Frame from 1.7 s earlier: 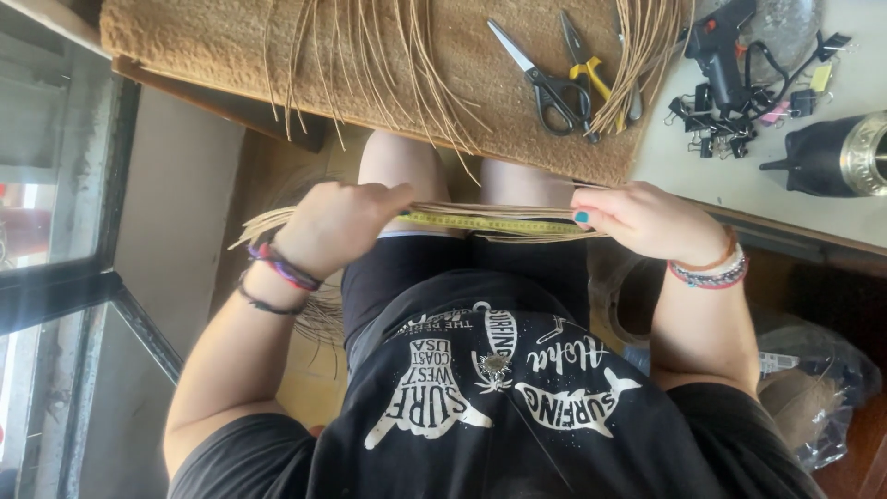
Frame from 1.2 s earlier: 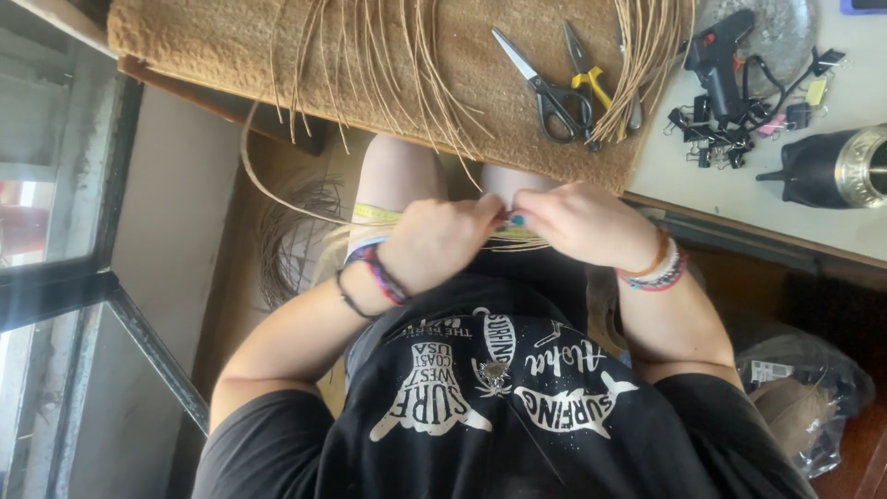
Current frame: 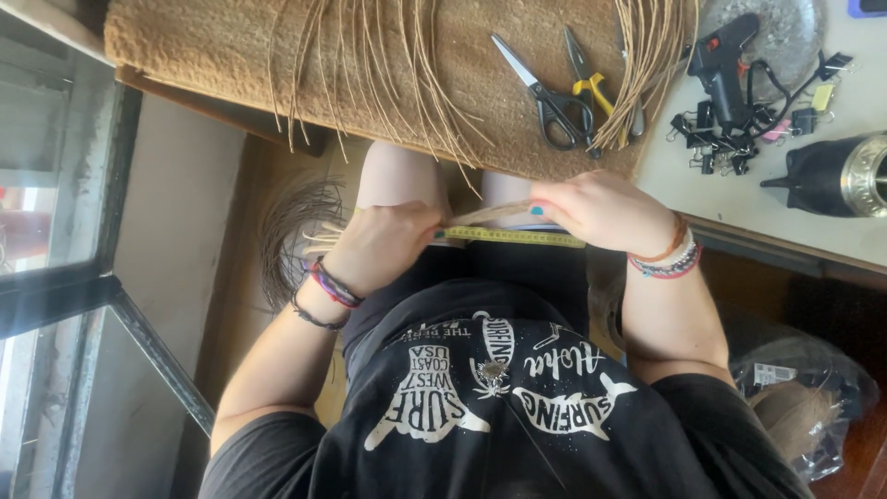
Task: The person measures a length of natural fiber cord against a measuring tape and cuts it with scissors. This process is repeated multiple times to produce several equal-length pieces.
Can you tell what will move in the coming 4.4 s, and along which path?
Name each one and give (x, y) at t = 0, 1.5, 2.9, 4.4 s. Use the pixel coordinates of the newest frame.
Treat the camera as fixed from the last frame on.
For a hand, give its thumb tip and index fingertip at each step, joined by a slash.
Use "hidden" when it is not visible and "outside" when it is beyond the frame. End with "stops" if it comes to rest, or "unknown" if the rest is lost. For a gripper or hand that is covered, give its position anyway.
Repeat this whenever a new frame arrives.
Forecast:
black-handled scissors: (541, 91) (519, 192) (522, 104) (522, 104)
thick bundle of tan fiber cords: (471, 216) (456, 162) (470, 204) hidden
left hand: (430, 231)/(433, 226) (444, 180)/(449, 188) (462, 215)/(468, 238) unknown
right hand: (548, 206)/(521, 197) (510, 234)/(503, 207) (524, 183)/(500, 156) (631, 118)/(666, 80)

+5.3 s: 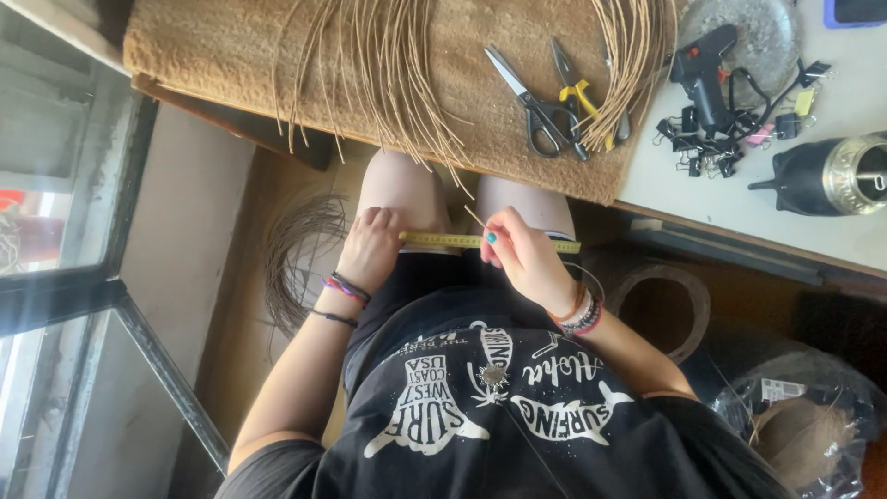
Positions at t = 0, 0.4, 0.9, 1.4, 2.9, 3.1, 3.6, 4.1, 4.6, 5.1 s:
yellow measuring tape: (455, 241) (458, 258) (461, 292) (371, 274) (469, 235) (468, 234) (425, 221) (414, 256) (479, 272) (446, 258)
thin bunch of tan fiber cord: (477, 219) (457, 235) (511, 250) (494, 283) (486, 252) (474, 250) (423, 219) (449, 272) (475, 264) (443, 250)
left hand: (401, 243)/(400, 228) (449, 278)/(445, 270) (441, 297)/(438, 293) (479, 316)/(468, 307) (469, 246)/(464, 242) (464, 240)/(460, 243) (336, 183)/(342, 189) (335, 225)/(293, 200) (473, 266)/(468, 264) (352, 255)/(351, 255)
right hand: (491, 237)/(489, 236) (470, 249)/(462, 243) (525, 255)/(512, 244) (496, 276)/(481, 268) (476, 256)/(477, 255) (476, 254)/(473, 253) (517, 259)/(515, 254) (489, 270)/(483, 266) (485, 267)/(479, 264) (541, 258)/(535, 253)

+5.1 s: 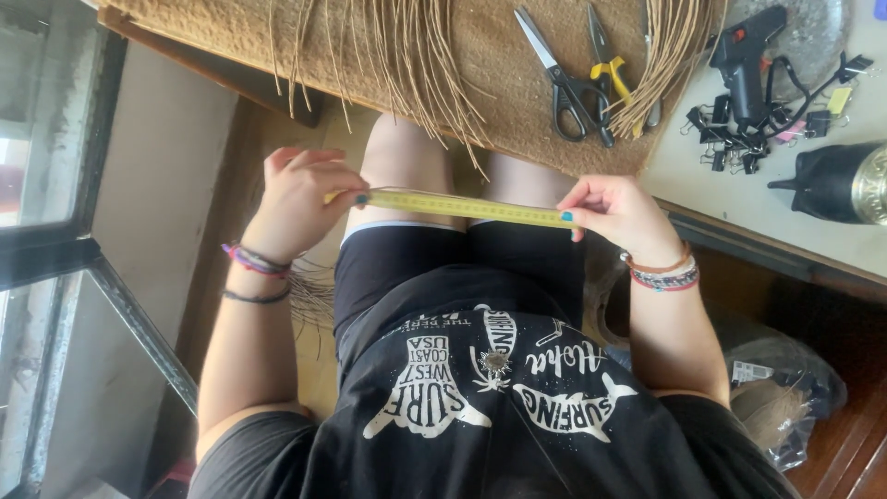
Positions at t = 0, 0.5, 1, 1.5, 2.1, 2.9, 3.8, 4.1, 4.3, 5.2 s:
yellow measuring tape: (464, 208) (484, 217) (498, 206) (484, 204) (432, 195) (519, 214) (525, 213) (526, 216) (536, 223) (503, 207)
thin bunch of tan fiber cord: (464, 198) (504, 215) (508, 199) (480, 195) (547, 214) (528, 210) (526, 209) (529, 211) (542, 209) (529, 183)
left hand: (364, 196)/(363, 196) (476, 218)/(473, 193) (465, 197)/(467, 203) (382, 187)/(376, 203) (534, 211)/(532, 200) (482, 203)/(474, 212) (459, 199)/(448, 211) (467, 202)/(459, 213) (485, 210)/(484, 219) (490, 195)/(495, 208)
right hand: (568, 216)/(562, 209) (537, 218)/(531, 212) (564, 212)/(556, 207) (575, 212)/(568, 207) (557, 219)/(550, 214) (576, 219)/(564, 216) (591, 220)/(586, 219) (591, 222)/(593, 223) (611, 226)/(601, 224) (599, 124)/(597, 100)

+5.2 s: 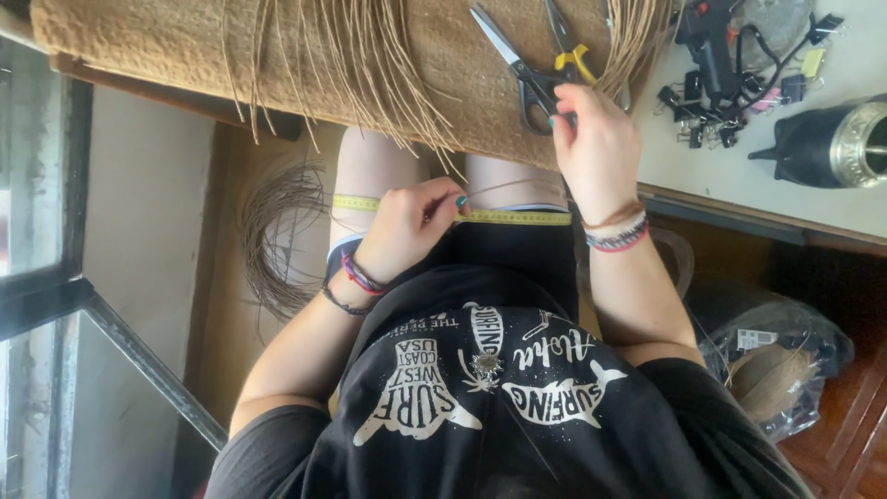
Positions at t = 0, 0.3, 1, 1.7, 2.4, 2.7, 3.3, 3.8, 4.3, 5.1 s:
black-handled scissors: (523, 72) (528, 80) (499, 207) (484, 198) (508, 178) (518, 83) (494, 69) stops
thin bunch of tan fiber cord: (492, 186) (476, 181) (473, 173) (484, 178) (457, 184) (474, 206) (472, 154) (475, 167) (473, 158) (492, 196)
left hand: (455, 202)/(461, 214) (437, 197)/(446, 212) (454, 180)/(462, 199) (464, 188)/(468, 207) (454, 194)/(458, 209) (464, 219)/(461, 233) (461, 144)/(470, 145) (479, 155)/(480, 144) (437, 115)/(445, 126) (487, 211)/(476, 205)
right hand: (560, 116)/(554, 93) (546, 115)/(553, 84) (497, 272)/(492, 220) (477, 249)/(483, 218) (492, 223)/(499, 185) (542, 119)/(551, 88) (484, 164)/(468, 162) (483, 176)/(461, 185) (504, 178)/(495, 177) (499, 200)/(491, 201)

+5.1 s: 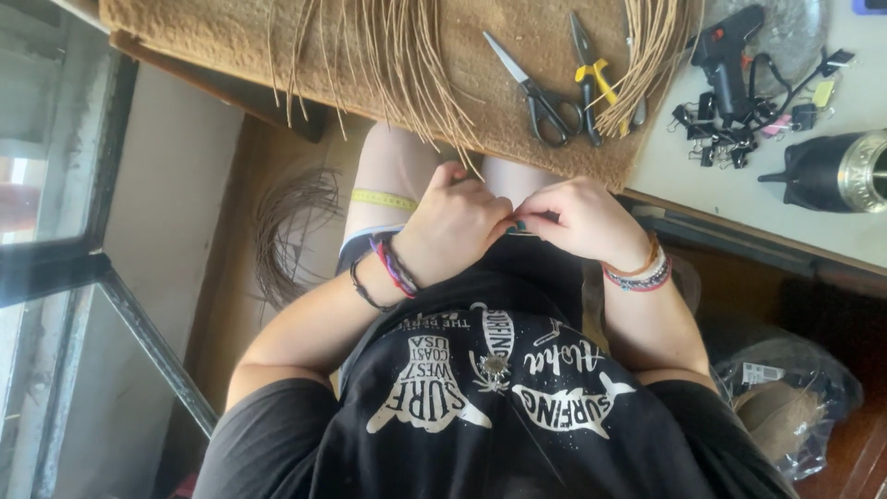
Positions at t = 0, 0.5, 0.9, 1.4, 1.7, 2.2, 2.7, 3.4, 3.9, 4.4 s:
black-handled scissors: (531, 89) (531, 89) (531, 89) (531, 89) (531, 89) (531, 89) (530, 98) (549, 207) (534, 201) (530, 212)
thin bunch of tan fiber cord: (516, 213) (474, 209) (510, 218) (479, 218) (519, 217) (513, 211) (458, 178) (459, 166) (486, 207) (493, 229)
left hand: (509, 228)/(500, 221) (378, 203)/(375, 205) (488, 220)/(486, 220) (434, 223)/(447, 184) (495, 231)/(495, 218) (502, 227)/(506, 208) (441, 189)/(444, 197) (445, 179)/(450, 197) (465, 218)/(464, 233) (478, 244)/(470, 257)
right hand: (522, 218)/(514, 218) (570, 210)/(557, 211) (528, 218)/(516, 217) (541, 223)/(529, 225) (539, 218)/(531, 218) (524, 214)/(518, 217) (549, 146)/(551, 111) (553, 260)/(525, 230) (516, 259)/(508, 217) (521, 257)/(507, 227)

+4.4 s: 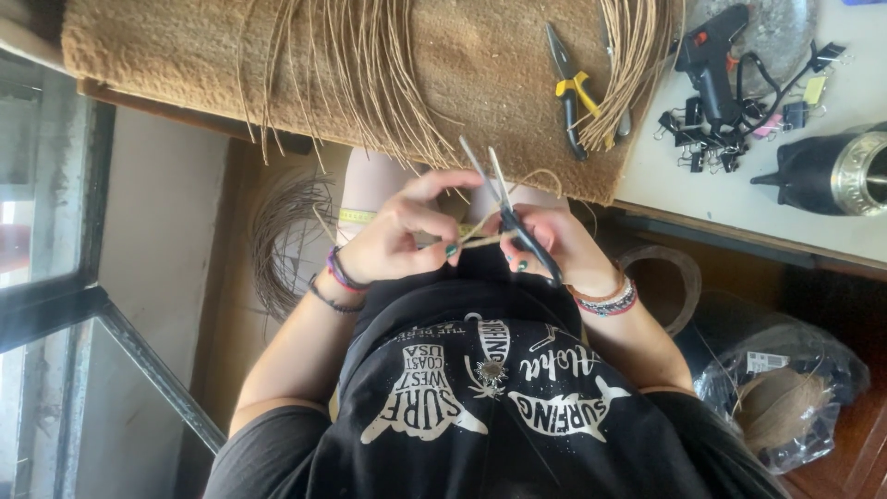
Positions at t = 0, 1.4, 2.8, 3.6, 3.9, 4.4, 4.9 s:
black-handled scissors: (507, 215) (511, 88) stops
thin bunch of tan fiber cord: (474, 231) (470, 142) (452, 135) (430, 168) (464, 207) (463, 194) (501, 224)
left hand: (459, 248)/(453, 261) (460, 161)/(482, 159) (420, 111)/(443, 98) (346, 141)/(397, 118) (451, 233)/(442, 254) (395, 194)/(405, 189) (499, 235)/(496, 187)
right hand: (506, 257)/(492, 226) (494, 170)/(480, 168) (502, 185)/(496, 196) (545, 205)/(532, 207) (517, 210)/(509, 209) (560, 200)/(543, 204) (513, 221)/(504, 221)

